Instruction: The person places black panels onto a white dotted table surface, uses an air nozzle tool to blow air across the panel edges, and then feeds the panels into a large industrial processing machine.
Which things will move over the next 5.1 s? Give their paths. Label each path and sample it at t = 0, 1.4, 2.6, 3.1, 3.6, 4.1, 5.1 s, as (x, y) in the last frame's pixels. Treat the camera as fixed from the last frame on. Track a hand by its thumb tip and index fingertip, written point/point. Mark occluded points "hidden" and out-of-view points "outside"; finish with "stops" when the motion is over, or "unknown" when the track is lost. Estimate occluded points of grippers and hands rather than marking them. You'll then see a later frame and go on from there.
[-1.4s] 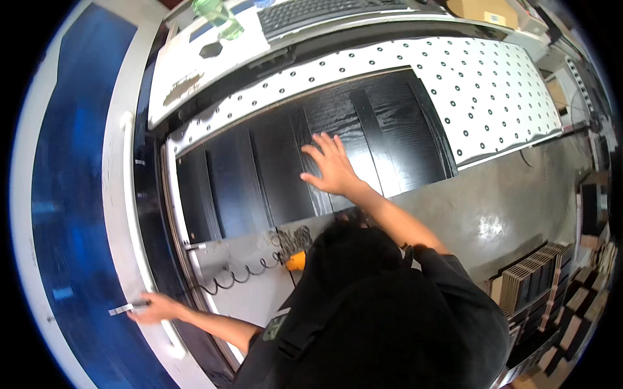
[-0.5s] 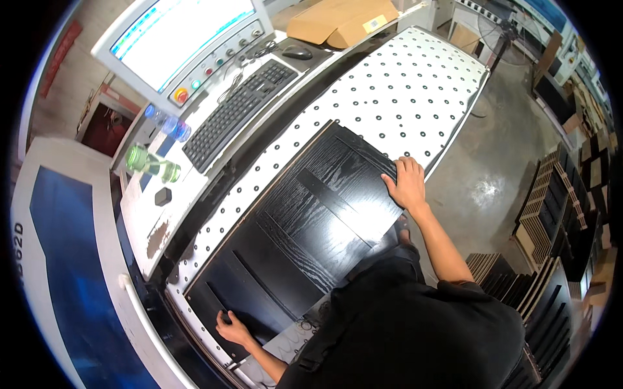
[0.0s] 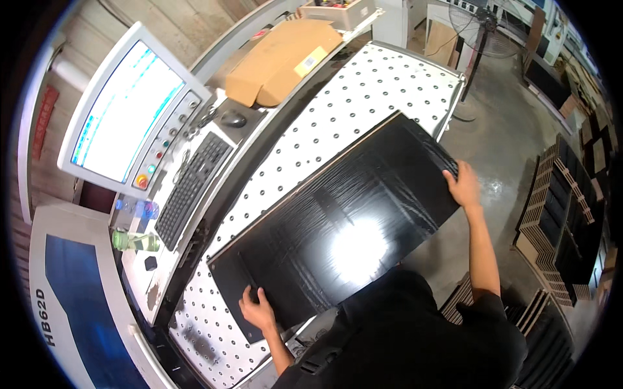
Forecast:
large black ribbed panel: (336, 224) (408, 113) (420, 72) stops
left hand: (261, 290)/(249, 288) (341, 206)/(324, 192) (346, 301)/(326, 289) (338, 382)/(327, 384) (374, 383)/(372, 386) outside outside
right hand: (445, 172)/(457, 162) (474, 149)/(473, 155) (351, 247)/(347, 232) (280, 319)/(277, 318) (299, 384)/(300, 382) outside outside

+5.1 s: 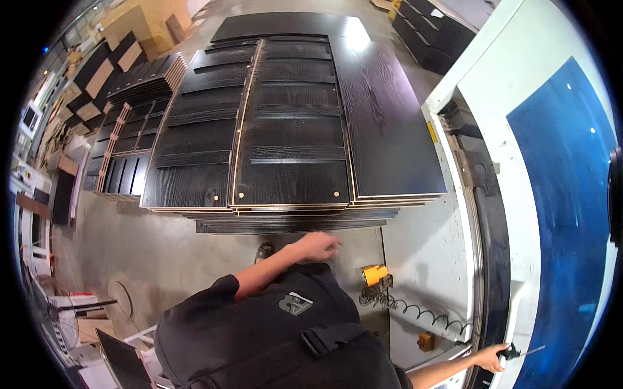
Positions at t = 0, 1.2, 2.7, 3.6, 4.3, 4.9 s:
black air gun with coiled hose: (508, 353) (324, 219) (366, 239) (519, 338) (511, 338) (511, 338)
left hand: (334, 252)/(340, 243) (294, 235)/(298, 224) (292, 193)/(293, 181) (381, 234)/(386, 225) (376, 193)/(381, 182) (378, 199)/(379, 173)
right hand: (508, 342)/(501, 369) (322, 224)/(329, 221) (361, 242)/(363, 251) (516, 332)/(512, 332) (465, 320)/(466, 331) (441, 196)/(444, 194)

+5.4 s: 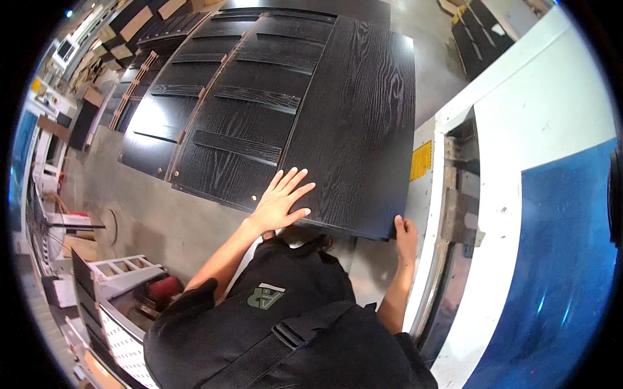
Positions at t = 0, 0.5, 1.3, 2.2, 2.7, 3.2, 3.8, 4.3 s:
large black ribbed panel: (355, 126) (370, 120) (279, 78) (256, 118) (288, 140) (298, 143) (289, 180) (279, 211)
left hand: (308, 212)/(313, 184) (324, 223)/(328, 191) (252, 175)/(237, 140) (191, 188)/(204, 183) (244, 253)/(260, 254) (261, 255)/(278, 255) (272, 123)/(282, 107) (278, 127)/(282, 109)
right hand: (397, 216)/(399, 229) (422, 207)/(433, 224) (252, 153)/(264, 121) (258, 229)/(256, 202) (290, 257)/(297, 252) (290, 243)/(292, 247) (298, 325)/(300, 323) (267, 357)/(267, 350)

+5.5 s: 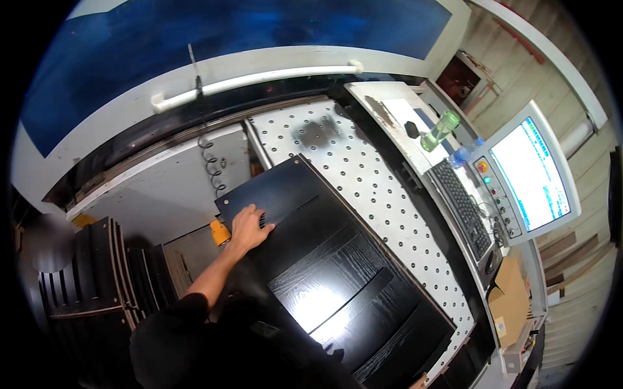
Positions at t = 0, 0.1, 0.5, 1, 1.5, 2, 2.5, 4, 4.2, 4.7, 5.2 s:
large black ribbed panel: (336, 277) (338, 273) (336, 211) (332, 164) (336, 157) (344, 157) (348, 160) (349, 156) (349, 156) (349, 156) hidden
left hand: (270, 226)/(260, 212) (282, 220)/(274, 206) (293, 156)/(289, 141) (291, 158)/(275, 138) (302, 148)/(284, 129) (294, 139)/(282, 119) (292, 139)/(282, 120) (298, 139)/(283, 121) (300, 139)/(285, 121) (311, 183)/(311, 161) (329, 375)/(351, 373)
right hand: (422, 368)/(419, 377) (415, 376)/(416, 385) (400, 315)/(404, 323) (349, 268)/(369, 268) (353, 246)/(376, 244) (347, 238)/(370, 231) (347, 242)/(369, 233) (351, 231)/(375, 230) (352, 230)/(374, 233) (296, 263)/(312, 261) (269, 358)/(276, 360)

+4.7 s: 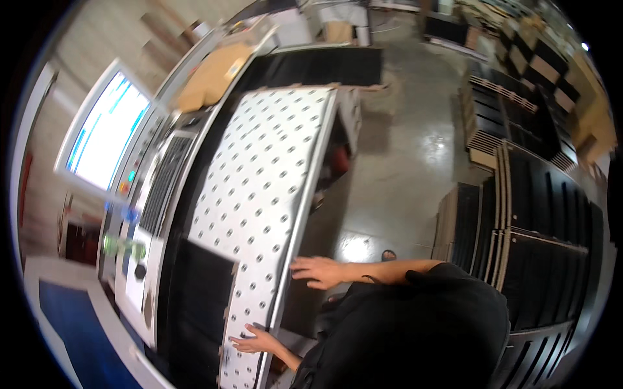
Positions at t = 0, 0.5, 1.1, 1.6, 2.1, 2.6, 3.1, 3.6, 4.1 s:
left hand: (245, 323)/(230, 336) (367, 173)/(352, 159) (421, 115)/(419, 105) (428, 75)/(427, 73) (437, 36)/(436, 32) (438, 24)/(438, 24) (431, 12)/(430, 12) (417, 6)/(415, 7) outside
right hand: (309, 281)/(296, 272) (401, 221)/(397, 214) (433, 177)/(433, 176) (439, 214)/(437, 221) (466, 90)/(465, 93) (460, 114)/(460, 119) (450, 64)/(450, 67) (438, 29)/(438, 32) (435, 39)/(433, 40)

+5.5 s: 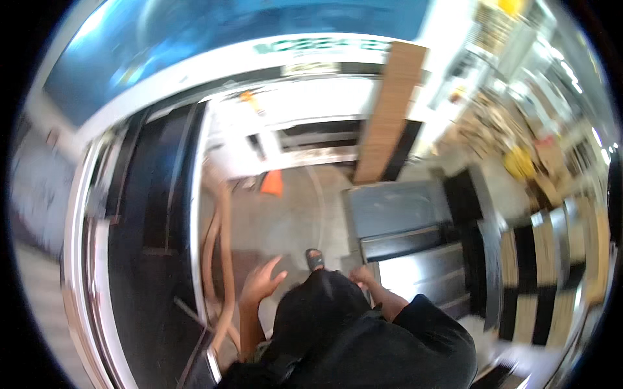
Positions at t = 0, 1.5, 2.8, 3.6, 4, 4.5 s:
narrow black wood-grain board: (127, 165) (127, 165) (137, 216) (139, 258) (151, 306) (181, 356)
yellow air nozzle: (249, 99) (205, 101) (232, 104) hidden hidden hidden
left hand: (286, 274)/(279, 256) (142, 181)/(139, 176) (149, 285)/(135, 293) (157, 340)/(163, 349) (178, 365)/(180, 379) (185, 371)/(189, 384)
right hand: (347, 277)/(347, 277) (219, 109)/(221, 110) (177, 125)/(174, 122) (147, 169)/(156, 168) (155, 235)/(161, 234) (164, 229)/(166, 234)

